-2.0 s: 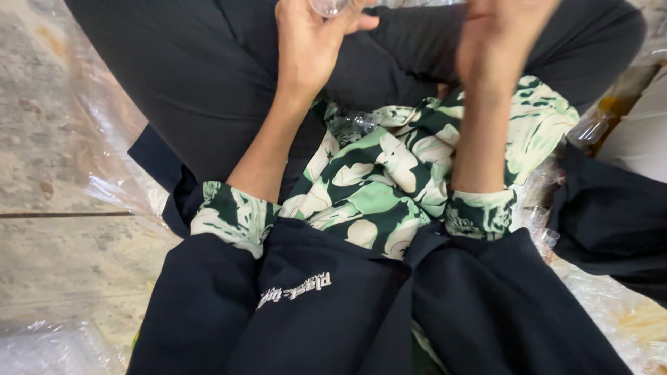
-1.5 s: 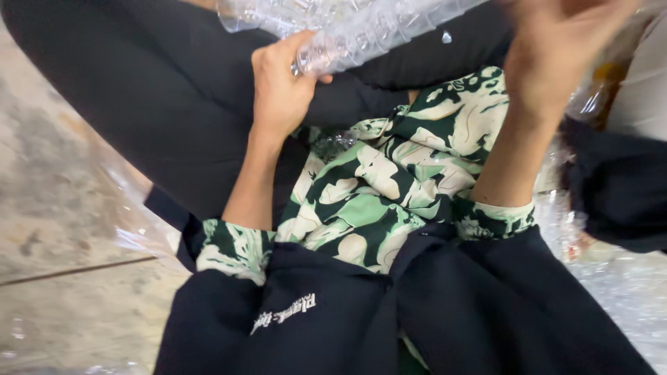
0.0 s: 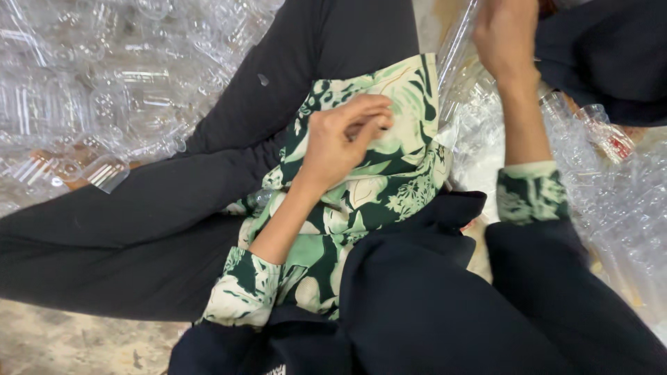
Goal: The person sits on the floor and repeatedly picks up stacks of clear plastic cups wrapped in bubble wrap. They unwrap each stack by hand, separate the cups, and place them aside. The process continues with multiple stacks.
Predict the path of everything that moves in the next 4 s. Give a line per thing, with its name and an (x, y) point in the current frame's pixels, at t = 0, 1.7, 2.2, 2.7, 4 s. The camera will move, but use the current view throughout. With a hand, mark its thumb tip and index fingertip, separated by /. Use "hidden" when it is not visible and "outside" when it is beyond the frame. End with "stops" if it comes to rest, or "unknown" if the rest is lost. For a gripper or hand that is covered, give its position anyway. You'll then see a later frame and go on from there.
left hand: (378, 119)/(387, 101) (548, 33)/(601, 18) (561, 71)/(614, 40) (439, 220)/(441, 217) (138, 171)/(123, 150)
right hand: (485, 10)/(480, 2) outside unknown

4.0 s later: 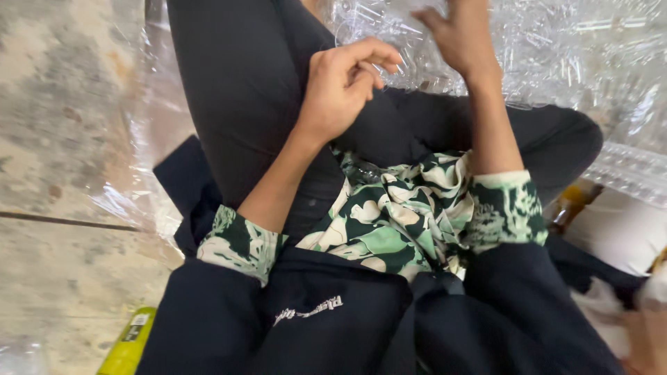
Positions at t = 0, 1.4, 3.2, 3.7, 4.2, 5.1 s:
stack of nested clear plastic cups: hidden (363, 49) (365, 58) (361, 55) (370, 59) (416, 77)
left hand: (364, 70)/(394, 55) (409, 59)/(400, 59) (398, 61)/(396, 60) (392, 52)/(392, 54) (401, 64)/(397, 66) (375, 90)/(388, 86)

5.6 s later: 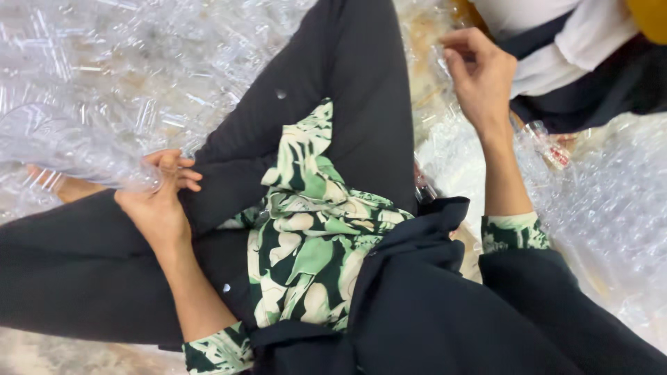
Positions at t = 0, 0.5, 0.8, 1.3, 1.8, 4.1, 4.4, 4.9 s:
long stack of clear plastic cups: (446, 71) (446, 71) (446, 71) (441, 50) hidden hidden (437, 46) (459, 39)
stack of nested clear plastic cups: (83, 151) (77, 148) (89, 130) (115, 121) (119, 128) (118, 125) (135, 132) (134, 134)
left hand: (171, 152)/(176, 153) (170, 149)/(171, 149) (179, 140)/(180, 141) (186, 136)/(190, 136) (186, 139)/(187, 137) (179, 138)/(181, 139) stops
right hand: (446, 48)/(445, 38) (382, 55)/(398, 14) (392, 47)/(403, 8) (408, 42)/(409, 5) outside (401, 45)/(416, 38) (428, 39)/(431, 29) (468, 35)/(457, 27)

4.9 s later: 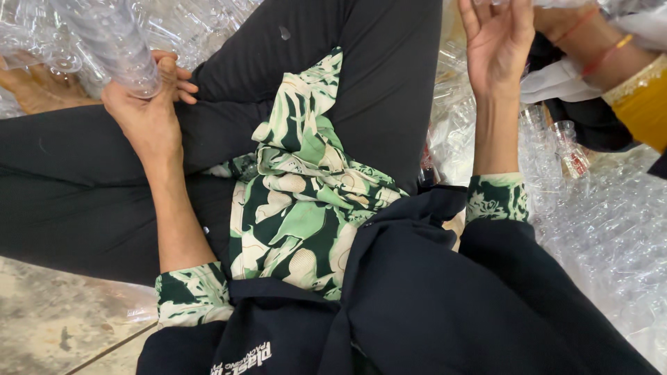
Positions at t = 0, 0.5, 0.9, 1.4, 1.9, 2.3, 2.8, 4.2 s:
long stack of clear plastic cups: (511, 3) (466, 16) hidden hidden hidden hidden hidden hidden
stack of nested clear plastic cups: (117, 42) (116, 42) (125, 51) (131, 57) (135, 65) (151, 75) (153, 79) (145, 43)
clear plastic cup: hidden hidden (476, 58) (475, 59) (498, 57) outside outside hidden
left hand: (171, 54)/(173, 58) (169, 55)/(171, 58) (169, 56)/(172, 58) (171, 59)/(173, 58) (173, 53)/(176, 58) (174, 54)/(179, 64) (171, 64)/(178, 66) (165, 40)/(170, 22)
right hand: outside (442, 11)/(460, 10) (477, 75)/(490, 32) (460, 73)/(475, 28) (482, 75)/(504, 31) (606, 30)/outside outside outside

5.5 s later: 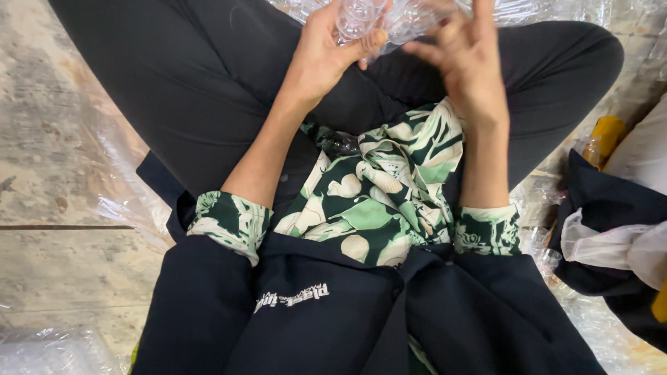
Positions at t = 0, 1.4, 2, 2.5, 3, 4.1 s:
stack of nested clear plastic cups: (357, 18) (379, 30) (379, 39) (346, 23) (343, 10) (347, 17)
single clear plastic cup: hidden hidden (510, 80) (467, 63) hidden hidden
left hand: (384, 35)/(378, 21) (396, 51)/(391, 41) (398, 70)/(400, 41) (377, 40)/(369, 17) (367, 19)/outside (368, 40)/(354, 13)
right hand: (446, 33)/outside (521, 14)/(521, 0) (504, 57)/(524, 25) (464, 12)/(467, 15) (431, 16)/outside unknown

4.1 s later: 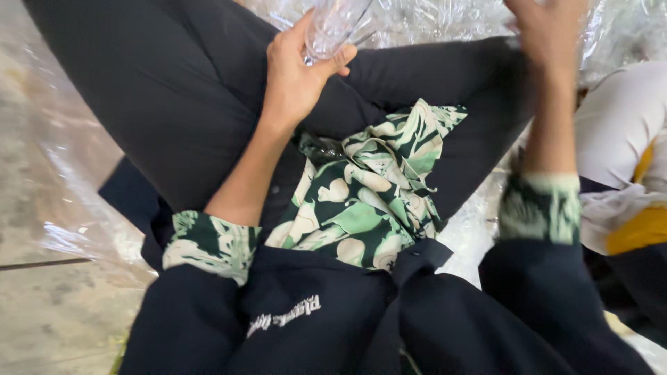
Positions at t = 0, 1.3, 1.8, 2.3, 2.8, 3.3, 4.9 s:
stack of nested clear plastic cups: (336, 26) (359, 34) (318, 27) (344, 33) (353, 35) (371, 37) (388, 44)
short stack of clear plastic cups: hidden hidden hidden hidden (437, 56) (413, 72) (435, 75)
left hand: (357, 46)/(340, 23) (376, 58)/(373, 44) (346, 29)/(336, 21) (365, 48)/(354, 35) (368, 54)/(354, 20) (386, 73)/outside (385, 68)/(384, 24)

